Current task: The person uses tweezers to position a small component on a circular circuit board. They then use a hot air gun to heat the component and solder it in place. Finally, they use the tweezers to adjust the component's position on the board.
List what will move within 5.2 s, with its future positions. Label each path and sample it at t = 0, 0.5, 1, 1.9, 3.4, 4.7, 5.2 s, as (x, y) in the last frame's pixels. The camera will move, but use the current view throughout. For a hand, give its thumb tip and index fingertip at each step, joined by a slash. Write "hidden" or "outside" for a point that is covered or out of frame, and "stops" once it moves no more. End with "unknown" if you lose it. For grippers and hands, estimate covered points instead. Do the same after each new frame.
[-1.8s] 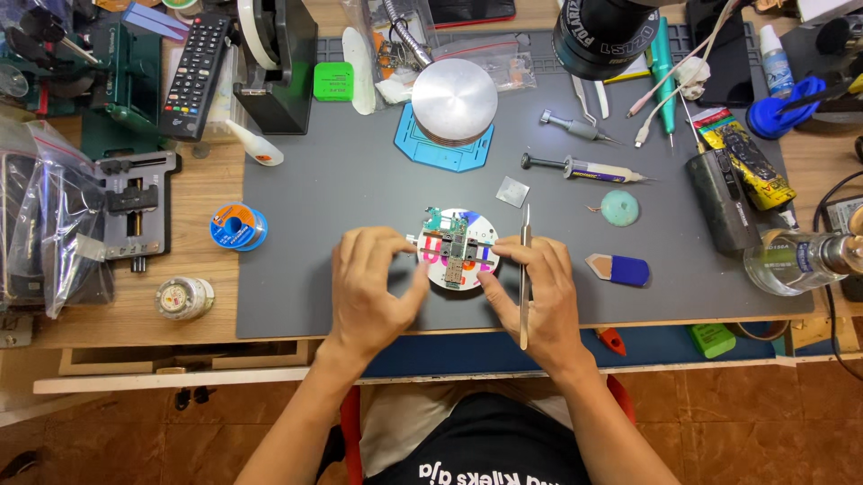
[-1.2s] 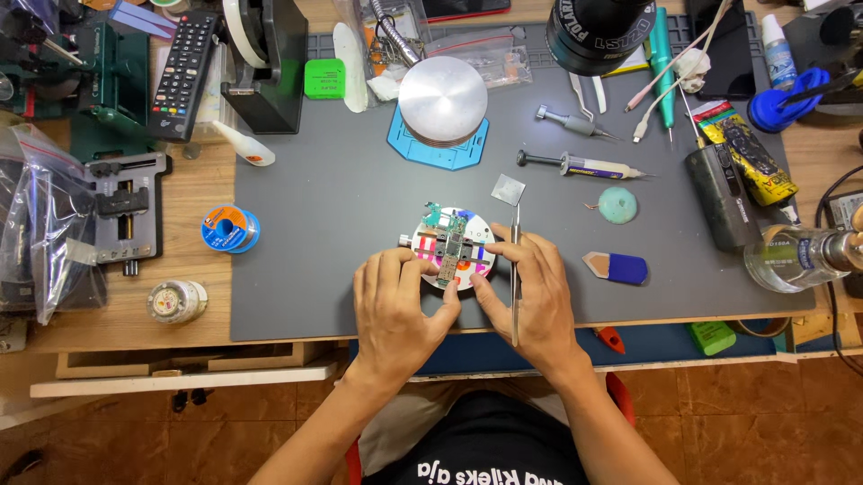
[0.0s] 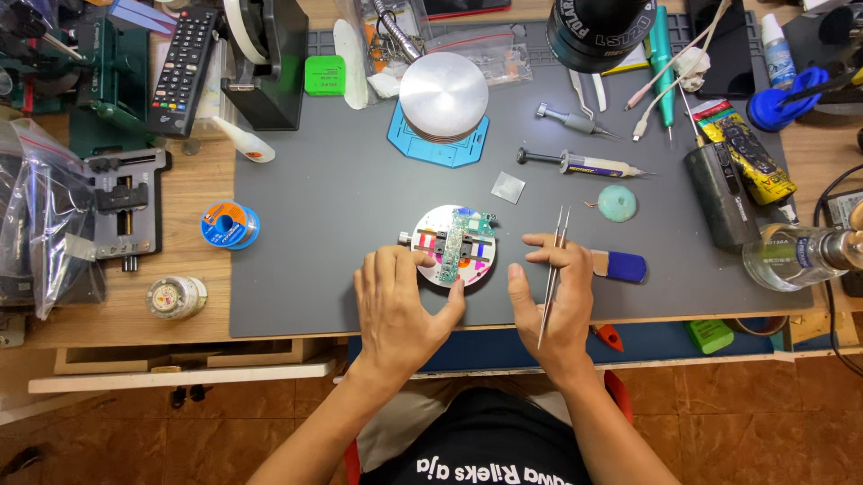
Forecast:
metal tweezers: (553, 278) (528, 276) (524, 280) stops
right hand: (517, 262)/(530, 263) (495, 265)/(506, 258) (489, 270)/(497, 261) (492, 269)/(496, 259) stops

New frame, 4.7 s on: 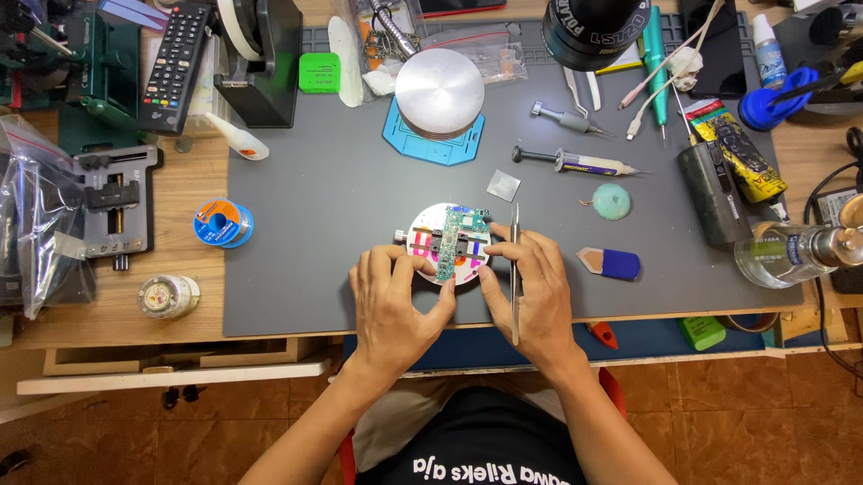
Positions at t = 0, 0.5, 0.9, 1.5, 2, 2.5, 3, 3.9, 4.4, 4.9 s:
metal tweezers: (515, 275) (515, 275) (518, 277) (520, 280) (511, 289) (511, 276) (518, 296) (515, 286) stops
left hand: (451, 281)/(428, 278) (450, 281)/(427, 279) (448, 281)/(428, 279) (431, 274)/(424, 280) (438, 277)/(423, 270) (455, 291)/(411, 256) (433, 289)/(418, 230) (424, 262)/(412, 244) (428, 261)/(412, 244) (426, 258)/(422, 240)
right hand: (481, 267)/(486, 252) (482, 267)/(487, 252) (484, 268)/(488, 254) (486, 271)/(488, 257) (478, 281)/(475, 271) (478, 267)/(485, 249) (484, 279)/(487, 279) (484, 271)/(486, 267) stops

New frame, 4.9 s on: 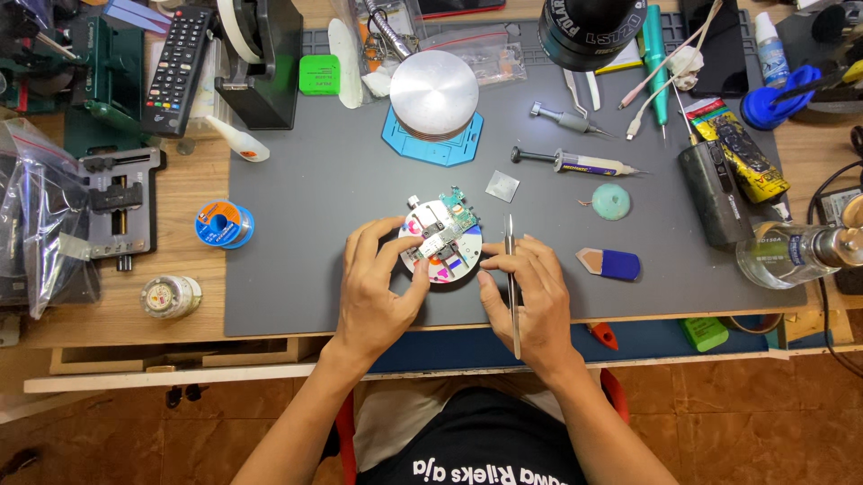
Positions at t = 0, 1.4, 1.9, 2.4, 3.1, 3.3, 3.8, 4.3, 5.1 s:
round white circuit board holder: (440, 242) (455, 257) (453, 259) stops
metal tweezers: (512, 287) (506, 282) (500, 277) (500, 278) (499, 277) (499, 276) (497, 262) (488, 252) (513, 291)
left hand: (425, 259)/(420, 241) (402, 248)/(405, 235) (401, 249)/(403, 239) (403, 249)/(405, 240) (402, 247)/(406, 241) (405, 251)/(407, 242) (398, 256)/(399, 240) (397, 253)/(398, 238) (400, 269)/(405, 241)
right hand: (483, 272)/(485, 268) (460, 287)/(480, 261) (454, 284)/(474, 256) (454, 285)/(473, 255) (451, 285)/(471, 255) (451, 285)/(471, 254) (448, 293)/(466, 241) (445, 292)/(457, 229) (462, 321)/(491, 271)

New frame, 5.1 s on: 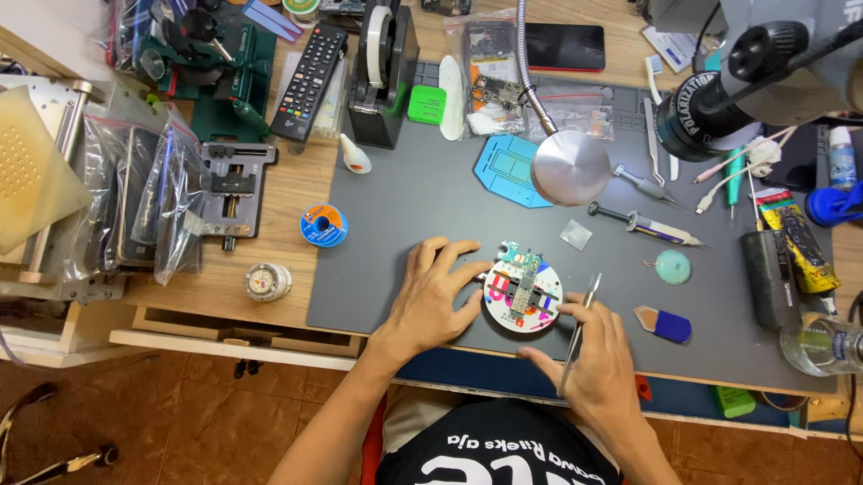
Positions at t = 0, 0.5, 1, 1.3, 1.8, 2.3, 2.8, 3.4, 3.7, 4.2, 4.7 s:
round white circuit board holder: (523, 295) (510, 263) stops
small green circuit board: (525, 283) (504, 260) stops
metal tweezers: (578, 334) (566, 287) (615, 301) (608, 287) (590, 278) (591, 268) (586, 264) (585, 264) (585, 264) (588, 265) (601, 266)
left hand: (477, 295)/(486, 270) (473, 289)/(466, 275) (468, 269)/(460, 231) (468, 266)/(461, 232) (466, 260)/(461, 232) (468, 263)/(464, 236) (473, 283)/(456, 283) (480, 292)/(467, 282) stops
right hand: (525, 351)/(561, 312) (548, 279)/(539, 259) (587, 285)/(580, 282) (585, 277)/(577, 270) (576, 270)/(571, 267) (579, 259)/(575, 259) (575, 254)/(574, 257) (574, 256)/(574, 257) (573, 255)/(573, 256) (574, 256)/(573, 257) (587, 257)/(584, 259)

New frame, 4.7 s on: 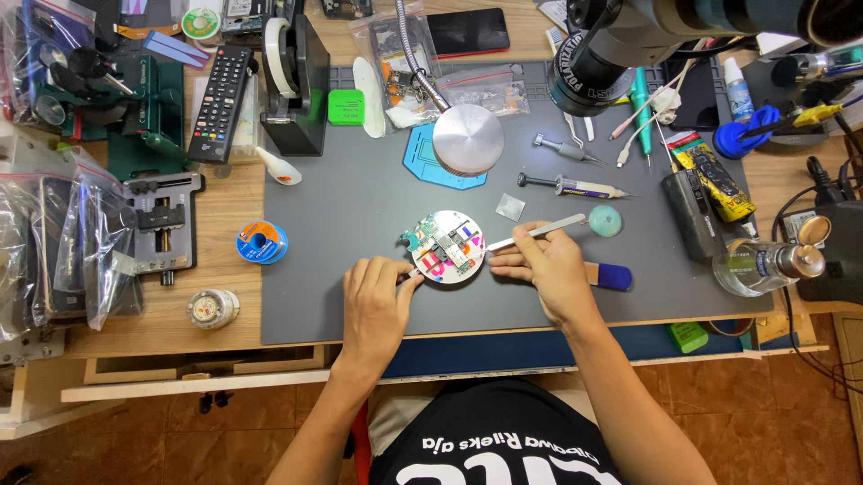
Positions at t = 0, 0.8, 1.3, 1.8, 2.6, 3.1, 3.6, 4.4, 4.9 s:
metal tweezers: (534, 233) (486, 266) (500, 257) (486, 277) (484, 275) stops
right hand: (519, 227)/(519, 229) (458, 274)/(473, 266) (473, 255)/(483, 250) (462, 275)/(467, 264) (467, 274)/(470, 266) (467, 275)/(469, 264) (469, 275)/(471, 265) (469, 278)/(470, 260) (467, 278)/(469, 258)

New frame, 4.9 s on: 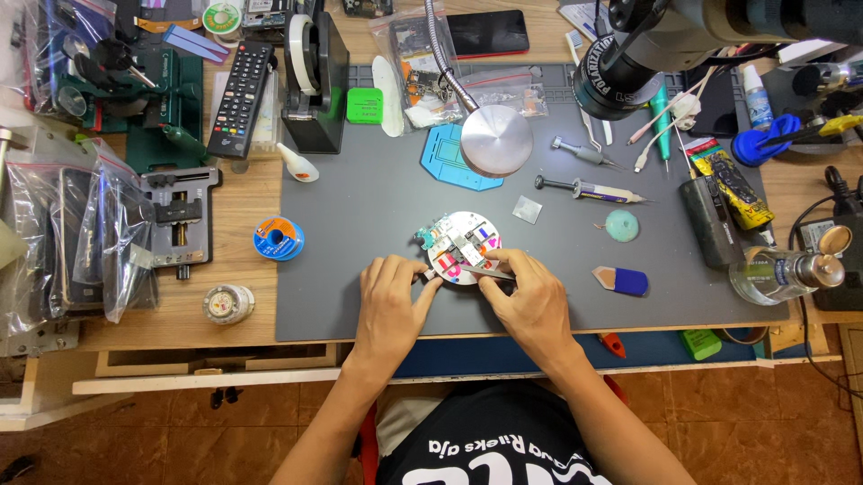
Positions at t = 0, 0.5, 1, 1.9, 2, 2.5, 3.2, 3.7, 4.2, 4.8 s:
round white circuit board holder: (464, 249) (460, 247) (461, 269) (467, 265) (466, 262) stops
small green circuit board: (457, 241) (455, 240) (464, 259) (470, 254) (470, 252) (465, 252) stops
metal tweezers: (498, 273) (512, 244) (523, 291) (544, 286) (544, 289) (538, 289) stops
left hand: (441, 281)/(424, 276) (428, 272)/(416, 270) (426, 246)/(426, 239) (438, 233)/(443, 227) (443, 227)/(446, 221) (453, 216)/(451, 214) (451, 215)/(446, 216) (454, 215)/(448, 216) (457, 214)/(460, 212) (458, 215)/(453, 214)
right hand: (484, 279)/(486, 259) (495, 239)/(495, 222) (502, 288)/(505, 296) (513, 287)/(508, 274) (512, 290)/(507, 279) (507, 289)/(502, 282) stops

